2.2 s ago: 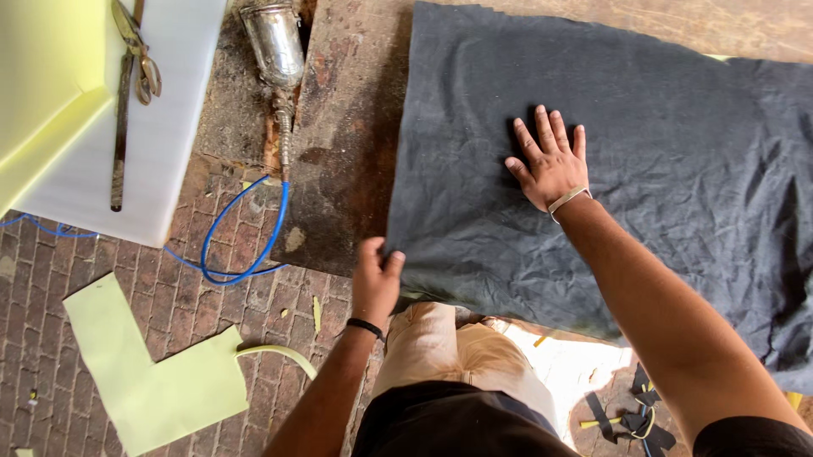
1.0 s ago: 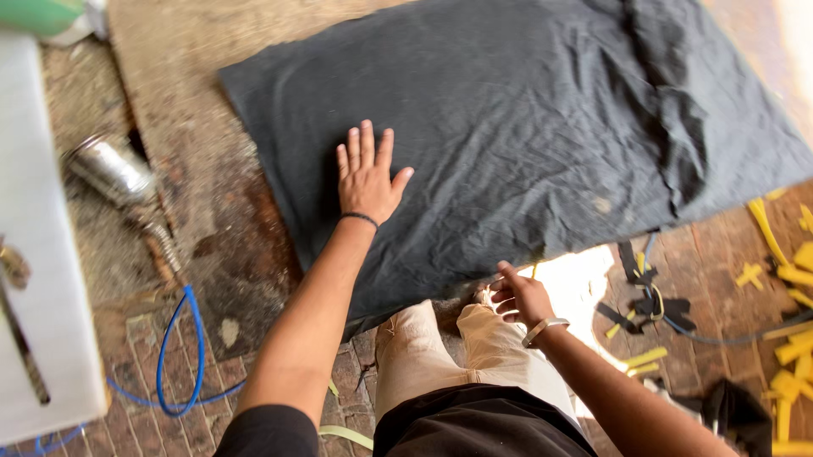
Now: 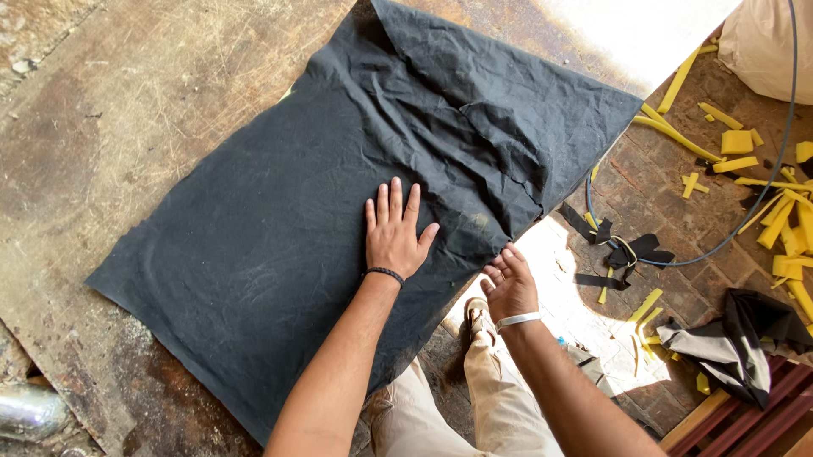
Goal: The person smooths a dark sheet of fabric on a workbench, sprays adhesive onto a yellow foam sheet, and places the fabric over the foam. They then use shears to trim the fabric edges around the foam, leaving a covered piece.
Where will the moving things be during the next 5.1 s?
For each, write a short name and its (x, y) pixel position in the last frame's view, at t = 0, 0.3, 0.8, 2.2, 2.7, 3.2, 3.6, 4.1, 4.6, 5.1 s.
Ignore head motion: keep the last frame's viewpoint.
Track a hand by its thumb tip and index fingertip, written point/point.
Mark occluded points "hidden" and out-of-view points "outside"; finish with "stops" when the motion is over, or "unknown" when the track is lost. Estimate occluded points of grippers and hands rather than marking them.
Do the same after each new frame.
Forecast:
dark fabric sheet with foam backing: (362, 209) (363, 195) (362, 199) (312, 181) (313, 189) (307, 203) (332, 197) (336, 201) (314, 219) (315, 213)
left hand: (436, 224)/(416, 183) (422, 225)/(404, 184) (467, 221)/(444, 181) (135, 221)/(89, 205) (137, 225)/(96, 209) (254, 287)/(210, 269) (245, 301)/(204, 283) (380, 294)/(339, 268) (320, 353)/(275, 342) (238, 285)/(190, 273)
right hand: (506, 251)/(505, 249) (516, 222)/(520, 220) (521, 218)/(524, 227) (236, 79)/(246, 25) (236, 83)/(257, 29) (259, 90)/(276, 41) (321, 289)/(317, 244) (394, 197)/(414, 146) (361, 267)/(349, 226) (267, 255)/(259, 206)

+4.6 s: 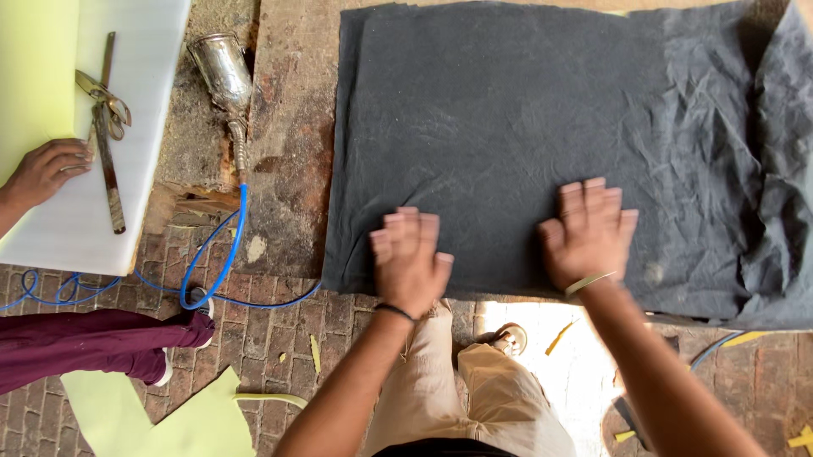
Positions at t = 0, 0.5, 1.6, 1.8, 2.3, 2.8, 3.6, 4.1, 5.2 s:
dark fabric sheet with foam backing: (559, 152) (572, 182) (550, 175) (542, 154) (563, 140) (574, 148) (567, 195) (581, 159) (577, 130)
left hand: (447, 253)/(428, 213) (444, 146)/(421, 103) (445, 26)/outside (475, 40)/outside (387, 206)/(358, 172) (429, 106)/(417, 64) (440, 16)/outside (438, 164)/(417, 125) (275, 249)/(275, 239)
right hand: (547, 224)/(574, 184) (493, 145)/(525, 101) (596, 157)/(667, 139) (584, 217)/(652, 197) (596, 222)/(661, 193) (443, 114)/(461, 71) outside (607, 64)/(661, 36) (381, 249)/(379, 227)

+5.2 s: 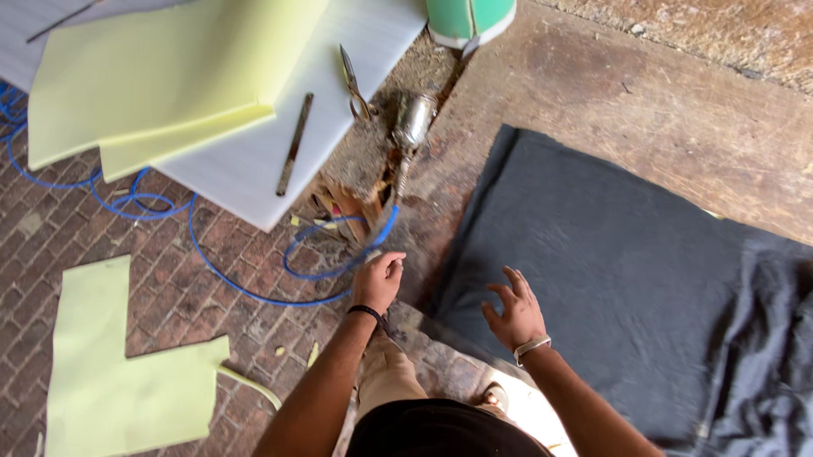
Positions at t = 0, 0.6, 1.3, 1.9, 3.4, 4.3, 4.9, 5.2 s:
dark fabric sheet with foam backing: (629, 292) (629, 292) (629, 292) (629, 292) (642, 298) (622, 310) (608, 273) (608, 273)
large metal shears: (354, 89) (354, 89) (365, 113) (419, 219) (444, 276) (503, 155) (507, 244) (527, 310)
narrow dark fabric strip: hidden hidden hidden hidden hidden (445, 182) (446, 228) (429, 307)
left hand: (401, 260)/(403, 253) (317, 158)/(299, 133) (334, 168)/(316, 142) (435, 218)/(433, 222) (408, 308)/(403, 307) (384, 312)/(374, 310) (394, 338)/(405, 341) (386, 404)/(379, 406)
right hand: (485, 305)/(490, 286) (361, 153)/(373, 139) (362, 143)/(371, 144) (421, 262)/(408, 258) (431, 284)/(424, 307) (485, 166)/(484, 184) (495, 264)/(498, 280) (514, 332)/(517, 348)

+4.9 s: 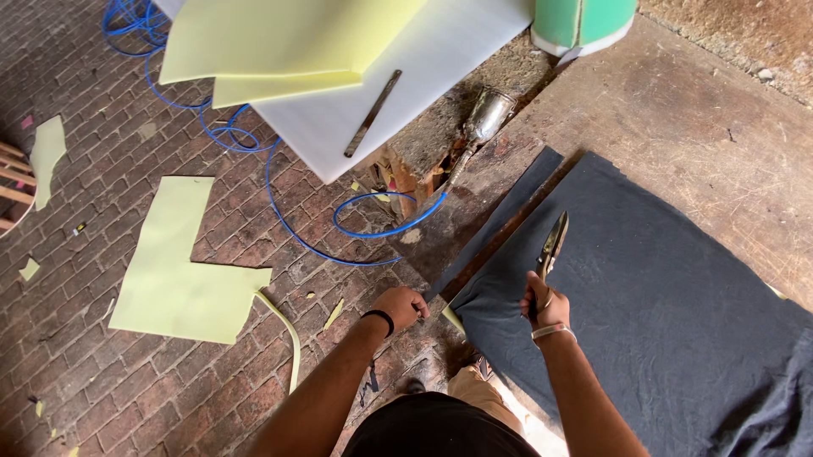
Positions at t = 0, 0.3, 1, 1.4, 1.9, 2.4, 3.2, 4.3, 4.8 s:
dark fabric sheet with foam backing: (642, 311) (642, 311) (642, 311) (641, 324) (634, 322) (638, 324) (649, 337) (637, 359) (615, 314)
large metal shears: (549, 256) (549, 322) outside outside outside outside outside outside (787, 412)
narrow dark fabric strip: (495, 220) (462, 279) (474, 314) stops
left hand: (413, 312)/(422, 318) (388, 368)/(381, 368) outside/(543, 447) (568, 444)/(612, 420) outside outside (617, 454)/outside outside outside
right hand: (530, 272)/(529, 288) (530, 341)/(528, 358) outside outside outside outside outside outside (756, 407)/(749, 436)

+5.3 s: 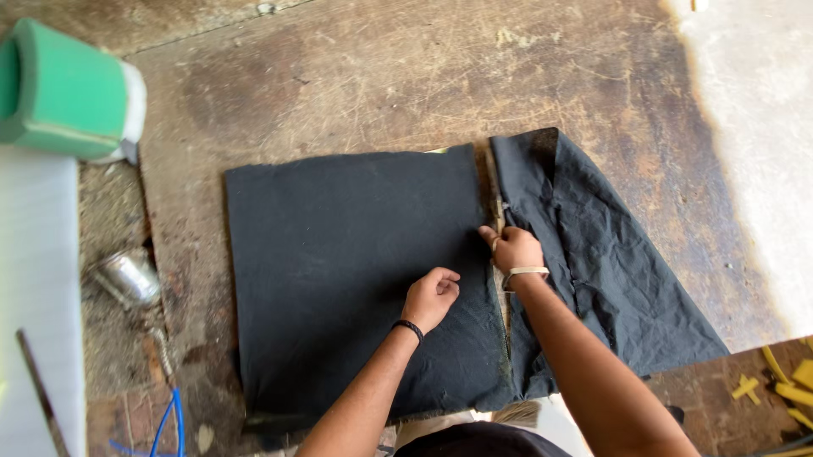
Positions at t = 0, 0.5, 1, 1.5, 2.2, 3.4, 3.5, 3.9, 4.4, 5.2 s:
dark fabric sheet with foam backing: (362, 279) (362, 279) (394, 308) (406, 304) (402, 302) (384, 310) (388, 312) (381, 321) (378, 300) (381, 312)
large metal shears: (498, 209) (569, 304) (601, 383) (595, 382) (576, 393) (526, 410) (512, 414) (451, 432) outside (404, 399)
left hand: (457, 286)/(455, 276) (457, 353)/(449, 351) (542, 396)/(539, 406) (543, 410)/(536, 411) (575, 407)/(547, 402) (517, 415)/(515, 412) (529, 426)/(530, 428) (552, 455)/outside (568, 448)/(564, 448) (416, 423)/(406, 425)
right hand: (480, 227)/(496, 244) (576, 336)/(586, 346) (646, 400)/(653, 381) (645, 395)/(650, 380) (615, 407)/(626, 388) (562, 422)/(580, 410) (545, 427)/(566, 413) (472, 443)/(495, 427) outside/(410, 451) (437, 419)/(458, 414)

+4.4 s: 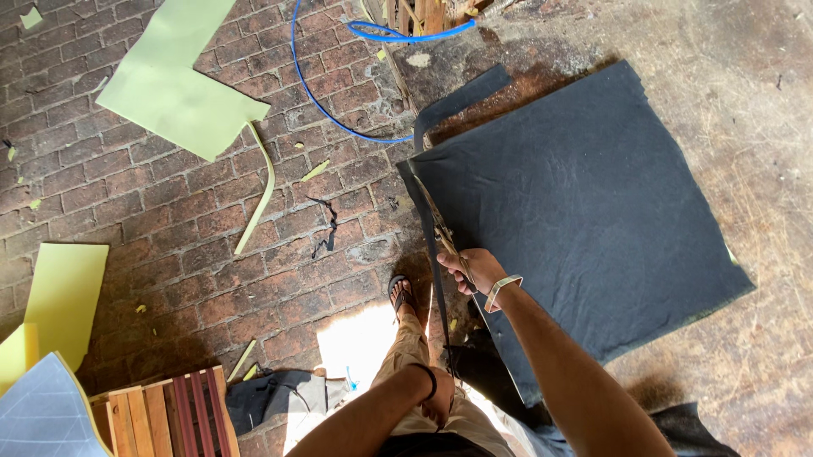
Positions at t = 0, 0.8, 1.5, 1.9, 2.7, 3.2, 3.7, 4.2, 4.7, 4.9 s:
dark fabric sheet with foam backing: (578, 228) (561, 233) (465, 181) (509, 195) (534, 222) (540, 218) (546, 223) (551, 206) (551, 206) (540, 199)
large metal shears: (442, 231) (511, 265) (587, 355) (600, 386) (497, 422) (482, 394) (438, 313) (404, 247) (453, 203) (481, 175)
left hand: (439, 427)/(432, 422) (470, 278)/(442, 266) (490, 215)/(489, 181) (495, 311)/(537, 308) (457, 360)/(451, 366) (459, 367)/(456, 367) (444, 420)/(439, 414) (424, 373)/(418, 367) (376, 199)/(377, 201) (409, 162)/(409, 175)
right hand: (438, 255)/(453, 275) (499, 298)/(502, 318) (560, 382)/(554, 394) (576, 413)/(568, 429) outside (483, 426)/(494, 444) (436, 335)/(449, 351) (408, 274)/(424, 286) (449, 232)/(458, 252) (467, 199)/(471, 220)

